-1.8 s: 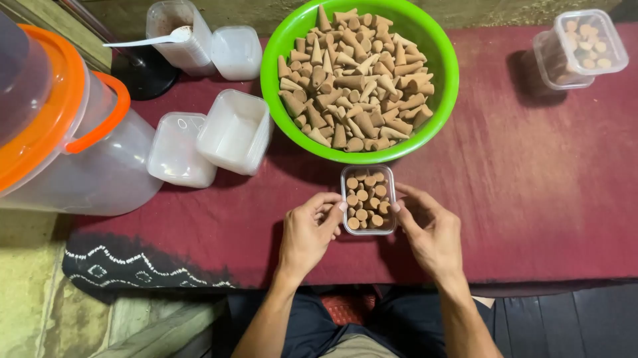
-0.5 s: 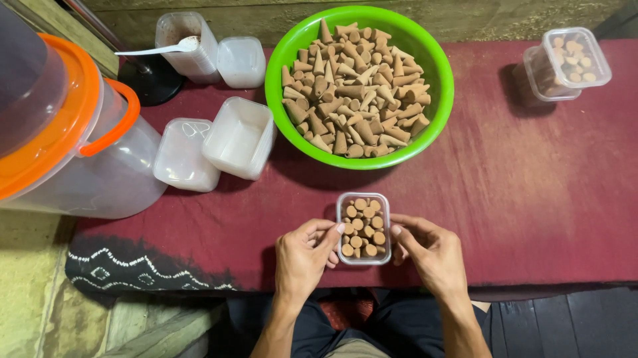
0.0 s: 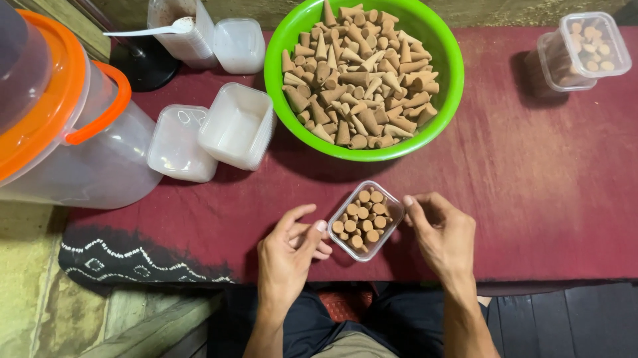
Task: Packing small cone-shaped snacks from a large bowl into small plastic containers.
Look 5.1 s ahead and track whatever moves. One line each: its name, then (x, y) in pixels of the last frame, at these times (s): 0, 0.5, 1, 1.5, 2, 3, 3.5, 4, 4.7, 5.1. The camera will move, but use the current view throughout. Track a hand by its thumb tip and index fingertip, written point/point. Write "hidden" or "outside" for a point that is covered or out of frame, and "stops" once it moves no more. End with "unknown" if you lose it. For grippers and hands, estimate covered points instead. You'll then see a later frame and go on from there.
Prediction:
left hand: (322, 226)/(315, 207) (333, 228)/(330, 214) (335, 233)/(332, 221) (333, 232)/(333, 218) (331, 235)/(316, 205) (340, 241)/(333, 220) (342, 250)/(335, 225) (340, 248)/(337, 224) (357, 268)/(334, 218) (333, 245)/(314, 211)
right hand: (407, 198)/(404, 207) (395, 212)/(393, 214) (403, 223)/(401, 213) (400, 225)/(397, 216) (400, 227)/(402, 210) (384, 240)/(386, 223) (386, 238)/(386, 222) (390, 237)/(388, 217) (387, 209)/(386, 183) (393, 208)/(393, 202)

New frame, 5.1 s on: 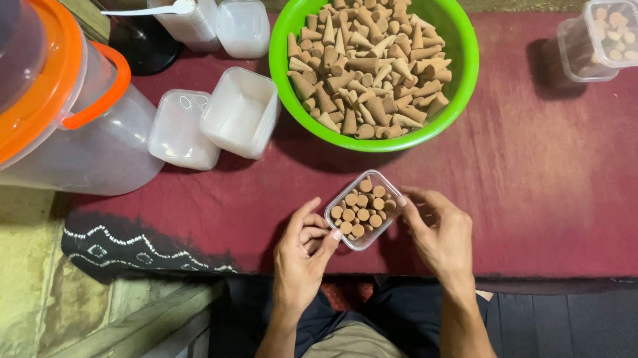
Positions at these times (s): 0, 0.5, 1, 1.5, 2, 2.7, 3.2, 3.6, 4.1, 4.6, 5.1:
clear plastic container filled with cones: (365, 210) (368, 219) (366, 218) (365, 217) (366, 223) (365, 219) (365, 213) (366, 207) (360, 211) (363, 218) (366, 219)
left hand: (338, 235)/(319, 200) (334, 229)/(329, 208) (335, 232)/(330, 211) (330, 229)/(316, 197) (340, 230)/(335, 209) (351, 237)/(336, 203) (335, 226)/(327, 204) (334, 222)/(329, 202) (334, 224)/(328, 199) (344, 239)/(336, 210) (336, 233)/(329, 211)
right hand: (400, 199)/(399, 193) (408, 211)/(404, 205) (403, 210)/(399, 202) (408, 207)/(407, 241) (391, 219)/(389, 209) (398, 203)/(401, 178) (399, 200)/(397, 198) (402, 208)/(399, 196) (384, 213)/(383, 205) (394, 213)/(400, 183) (398, 206)/(396, 191)

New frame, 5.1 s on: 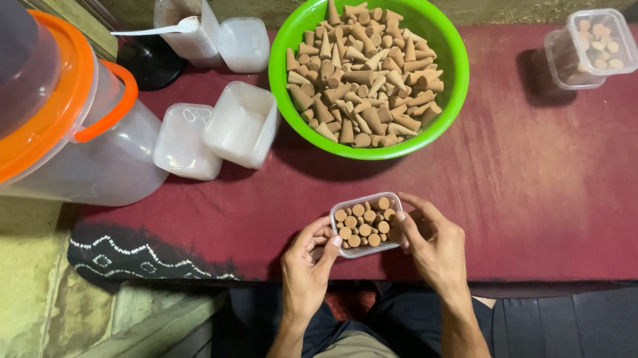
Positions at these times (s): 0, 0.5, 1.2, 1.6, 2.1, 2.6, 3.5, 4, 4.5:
left hand: (338, 240)/(331, 218) (333, 222)/(335, 205) (343, 228)/(342, 208) (354, 239)/(343, 208) (332, 227)/(317, 201) (340, 234)/(336, 216) (197, 180)/(182, 159) (184, 171)/(188, 168) (175, 174)/(151, 160)
right hand: (398, 212)/(396, 198) (404, 212)/(404, 186) (393, 228)/(399, 195) (387, 211)/(384, 185) (410, 212)/(418, 201) (384, 226)/(382, 228) (301, 214)/(300, 183) (213, 185)/(214, 165) (200, 178)/(206, 155)

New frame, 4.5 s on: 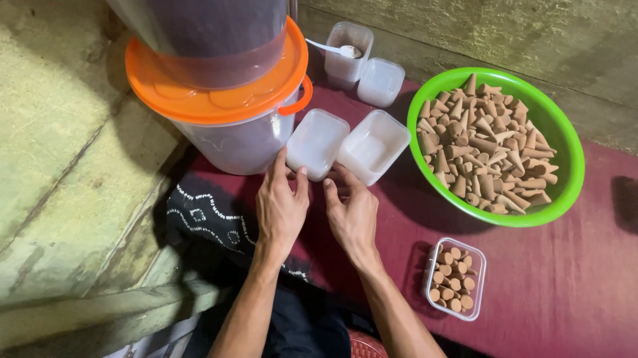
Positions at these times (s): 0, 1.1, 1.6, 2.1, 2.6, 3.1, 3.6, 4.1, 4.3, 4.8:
clear plastic lid: (317, 142) (316, 138) (319, 140) (435, 256) (489, 270) (473, 279) (459, 277) (448, 278) stops
left hand: (302, 169)/(285, 149) (296, 164)/(284, 152) (303, 170)/(286, 155) (405, 290)/(413, 269) (443, 259)/(442, 241) (452, 257)/(458, 244) (444, 255)/(447, 245) (454, 239)/(453, 235) stops
right hand: (327, 181)/(333, 164) (329, 178)/(334, 160) (322, 178)/(327, 171) (439, 297)/(478, 247) (466, 290)/(540, 264) (478, 289)/(521, 269) (482, 280)/(500, 263) (478, 249)/(476, 244) stops

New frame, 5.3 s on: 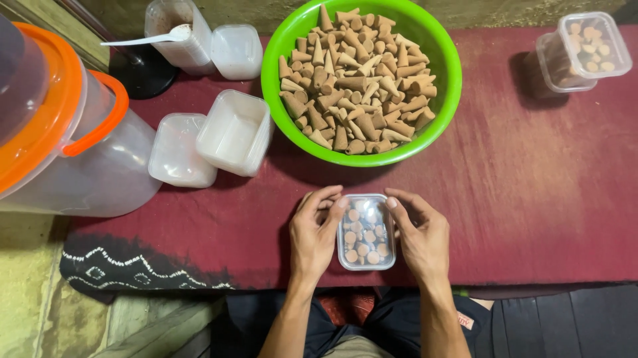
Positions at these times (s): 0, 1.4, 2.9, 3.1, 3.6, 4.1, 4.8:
clear plastic container filled with cones: (366, 233) (529, 149) (623, 24) (622, 26) (624, 29) stops
clear plastic lid: (366, 232) (539, 146) (634, 15) (633, 17) (635, 19) stops
left hand: (342, 201)/(338, 189) (521, 150)/(515, 120) (624, 53)/(574, 17) (633, 47)/(598, 15) (614, 59)/(591, 22) (624, 52)/(594, 19) (620, 74)/(589, 33)
right hand: (389, 201)/(388, 191) (566, 163)/(588, 143) outside (637, 58)/outside outside outside outside

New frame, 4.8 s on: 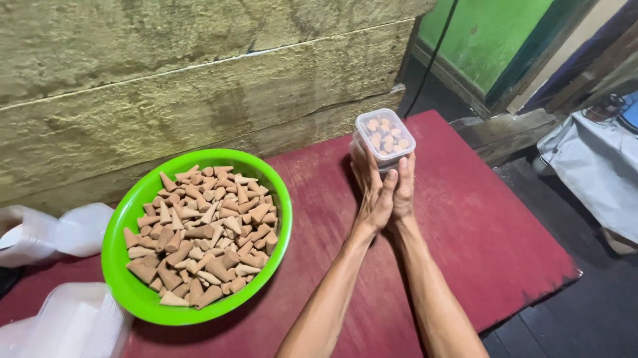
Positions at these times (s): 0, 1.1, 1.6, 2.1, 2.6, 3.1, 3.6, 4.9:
empty clear plastic container: (68, 323) (68, 323) (68, 323) (68, 323) (68, 323) (73, 324) (55, 335) outside
left hand: (392, 171)/(367, 145) (401, 180)/(366, 150) (405, 186)/(356, 154) (236, 269)/(217, 232) (21, 336)/(8, 326) (25, 335)/(24, 329) outside/(16, 339) outside
right hand: (393, 159)/(396, 134) (385, 160)/(394, 135) (399, 165)/(406, 139) (397, 182)/(415, 145) (352, 169)/(367, 137) (97, 340)/(107, 267) outside/(62, 278) outside/(264, 326)

